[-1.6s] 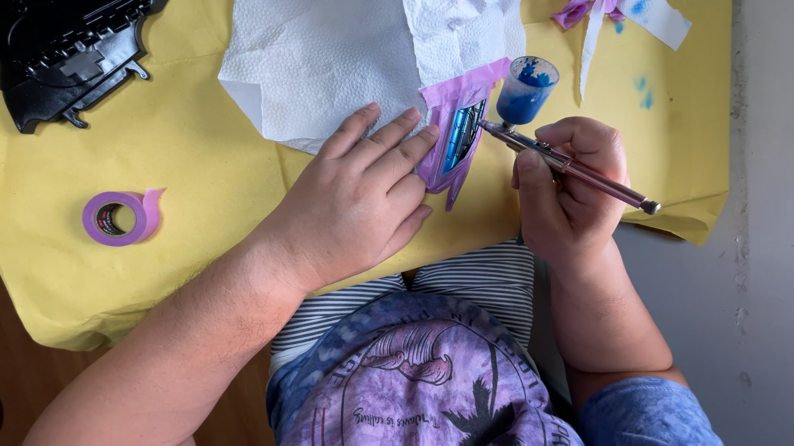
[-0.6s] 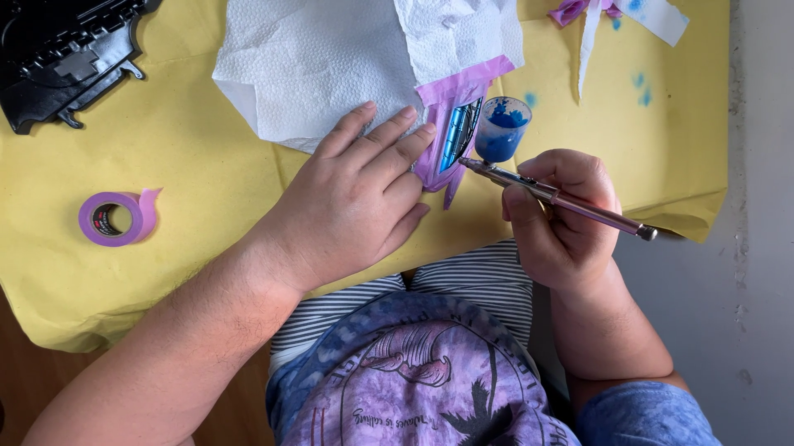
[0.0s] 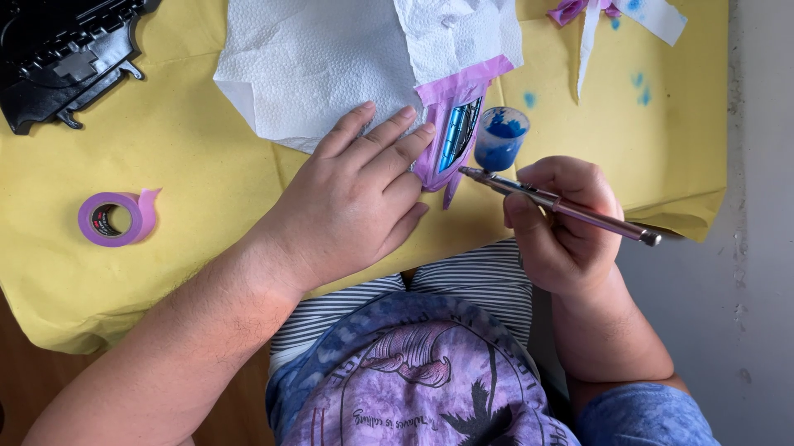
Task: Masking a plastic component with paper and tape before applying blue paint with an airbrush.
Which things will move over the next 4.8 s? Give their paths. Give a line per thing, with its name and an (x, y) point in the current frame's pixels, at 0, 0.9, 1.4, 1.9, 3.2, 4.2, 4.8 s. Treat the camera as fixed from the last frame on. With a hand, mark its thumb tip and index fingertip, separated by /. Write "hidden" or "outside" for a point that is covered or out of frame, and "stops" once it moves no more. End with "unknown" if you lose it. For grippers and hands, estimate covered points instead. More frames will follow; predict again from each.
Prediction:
airbrush with blue paint cup: (543, 198) (534, 209) (532, 207) (541, 182) (549, 170) (550, 153) (576, 155)
right hand: (516, 194)/(527, 177) (510, 204)/(516, 188) (509, 202)/(518, 188) (516, 177)/(529, 163) (527, 164)/(539, 151) (531, 148)/(543, 136) (557, 151)/(567, 129)

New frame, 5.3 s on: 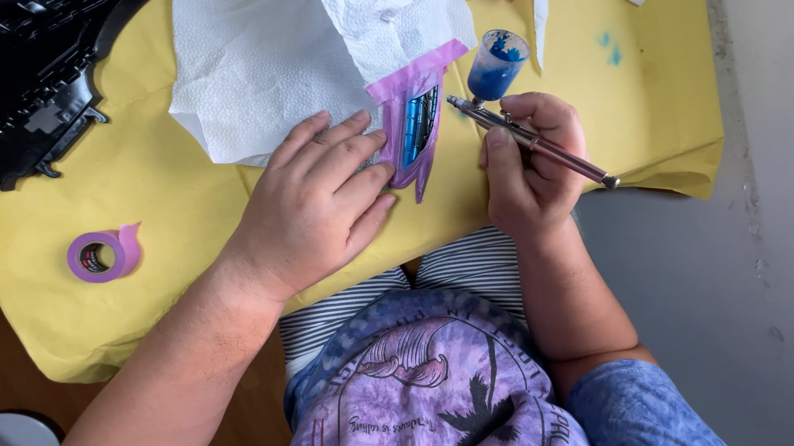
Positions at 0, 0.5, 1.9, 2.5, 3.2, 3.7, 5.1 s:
airbrush with blue paint cup: (520, 135) (517, 132) (516, 104) (515, 107) (516, 116) (513, 135) (513, 126)
right hand: (501, 132)/(509, 110) (500, 130)/(508, 109) (492, 104)/(497, 85) (492, 107)/(499, 86) (490, 115)/(500, 97) (489, 133)/(498, 116) (490, 124)/(498, 107)

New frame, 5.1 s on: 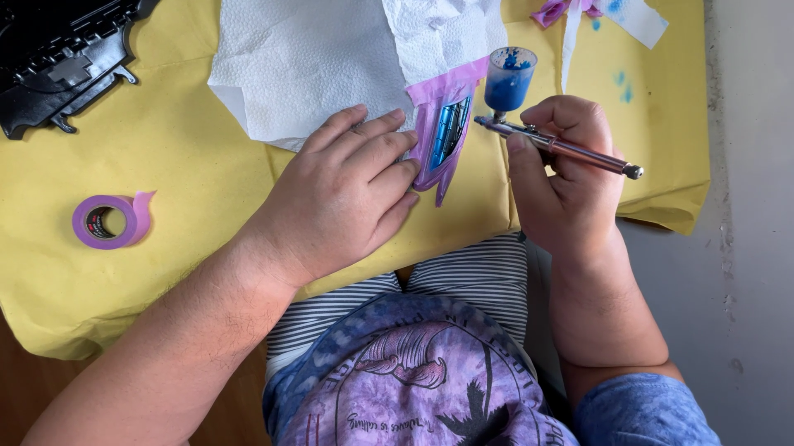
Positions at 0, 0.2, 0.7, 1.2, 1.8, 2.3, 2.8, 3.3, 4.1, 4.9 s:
airbrush with blue paint cup: (543, 141) (549, 134) (545, 128) (539, 125) (542, 143) (535, 156) (549, 157) (538, 147) (538, 153) (547, 122)
left hand: (418, 189)/(411, 175) (417, 187)/(411, 174) (412, 192)/(410, 173) (412, 191)/(411, 172) (411, 188)/(410, 171) (413, 188)/(409, 171) (417, 201)/(420, 178) (426, 213)/(427, 184) (427, 210)/(420, 185) (427, 207)/(420, 186)
right hand: (520, 137)/(532, 121) (527, 129)/(537, 101) (524, 126)/(531, 109) (521, 124)/(528, 109) (520, 142)/(529, 126) (510, 152)/(523, 141) (523, 153)/(531, 126) (511, 144)/(520, 132) (510, 149)/(525, 136) (526, 121)/(535, 108)

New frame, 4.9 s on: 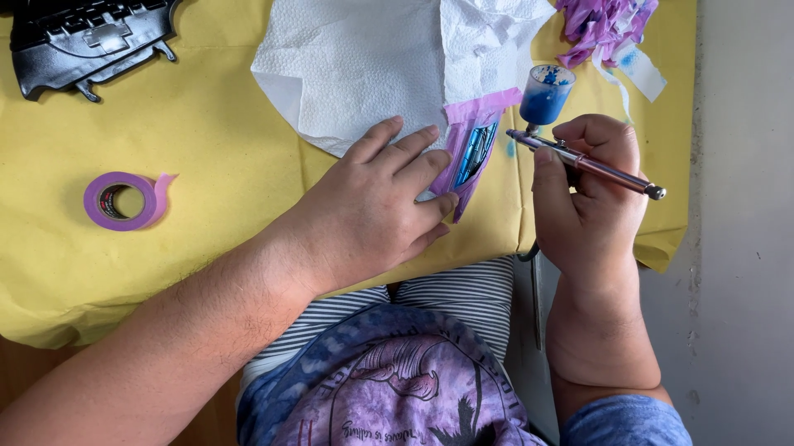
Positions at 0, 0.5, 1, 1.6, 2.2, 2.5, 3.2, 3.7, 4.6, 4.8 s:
airbrush with blue paint cup: (571, 156) (569, 166) (557, 186) (592, 207) (590, 197) (581, 182) (569, 178) (567, 181) stops
left hand: (451, 223)/(445, 202) (453, 221)/(445, 202) (451, 221)/(446, 200) (443, 206)/(451, 188) (416, 183)/(422, 186) (441, 233)/(441, 212) (453, 231)/(451, 184) stops
right hand: (550, 153)/(561, 142) (546, 162)/(559, 150) (533, 181)/(546, 170) (575, 200)/(589, 180) (576, 188)/(594, 173) (570, 172)/(583, 157) (555, 169)/(566, 156) (552, 172)/(564, 159) (548, 173)/(560, 162) (545, 174)/(556, 164)

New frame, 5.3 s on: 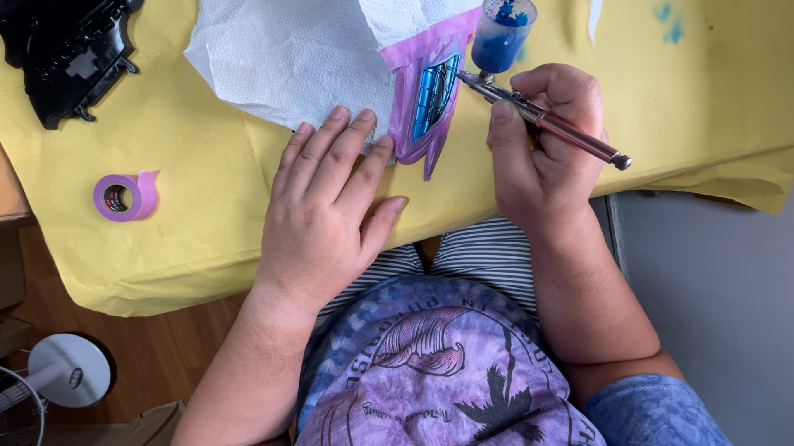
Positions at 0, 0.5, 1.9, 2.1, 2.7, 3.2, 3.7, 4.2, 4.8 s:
airbrush with blue paint cup: (528, 110) (522, 118) (567, 106) (566, 112) (564, 111) (563, 112) (561, 113) (566, 112) (574, 117)
plastic part masked with paper towel and purple tape: (349, 47) (349, 47) (349, 47) (349, 47) (349, 47) (359, 33) (362, 14) (367, 10) (405, 10)
left hand: (401, 193)/(389, 142) (399, 193)/(390, 144) (319, 111)/(190, 32) (321, 95)/(194, 9) (352, 133)/(232, 20) (326, 162)/(230, 41) (309, 137)/(196, 25) (325, 73)/(301, 36) (396, 81)/(365, 49)
right hand: (507, 105)/(520, 89) (499, 111)/(511, 94) (547, 100)/(571, 73) (545, 104)/(570, 76) (545, 105)/(565, 76) (543, 104)/(565, 78) (542, 105)/(563, 79) (543, 107)/(566, 79) (556, 108)/(576, 84)

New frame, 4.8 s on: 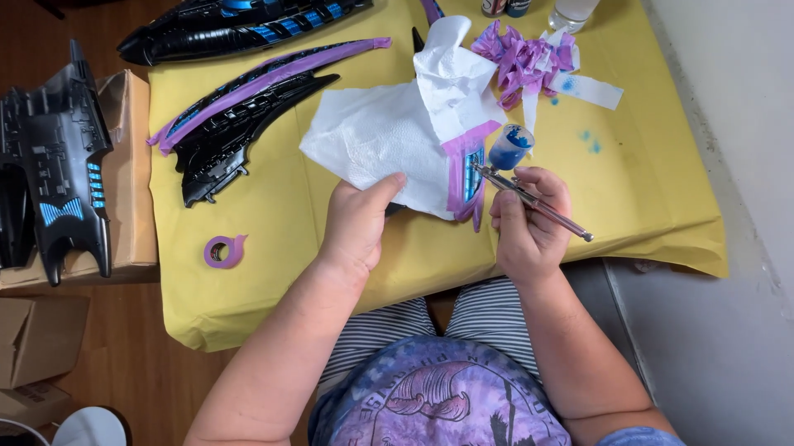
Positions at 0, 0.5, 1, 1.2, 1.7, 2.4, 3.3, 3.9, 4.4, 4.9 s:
airbrush with blue paint cup: (522, 195) (515, 201) (457, 220) (452, 222) (446, 223) (445, 225) (444, 225) (437, 231) stops
plastic part masked with paper towel and purple tape: (413, 135) (373, 110) (379, 121) (376, 127) (373, 139) stops
left hand: (404, 174)/(387, 157) (346, 142)/(338, 116) (323, 146)/(336, 143) (320, 151)/(327, 157) (314, 149)/(322, 150) (315, 148)/(314, 159) (316, 147)/(308, 166) (317, 147)/(304, 168) stops
right hand: (511, 189)/(519, 174) (505, 202)/(510, 184) (441, 220)/(444, 203) (436, 218)/(439, 206) (431, 218)/(433, 205) (429, 223)/(436, 210) (429, 222)/(434, 210) (420, 228)/(428, 217) stops

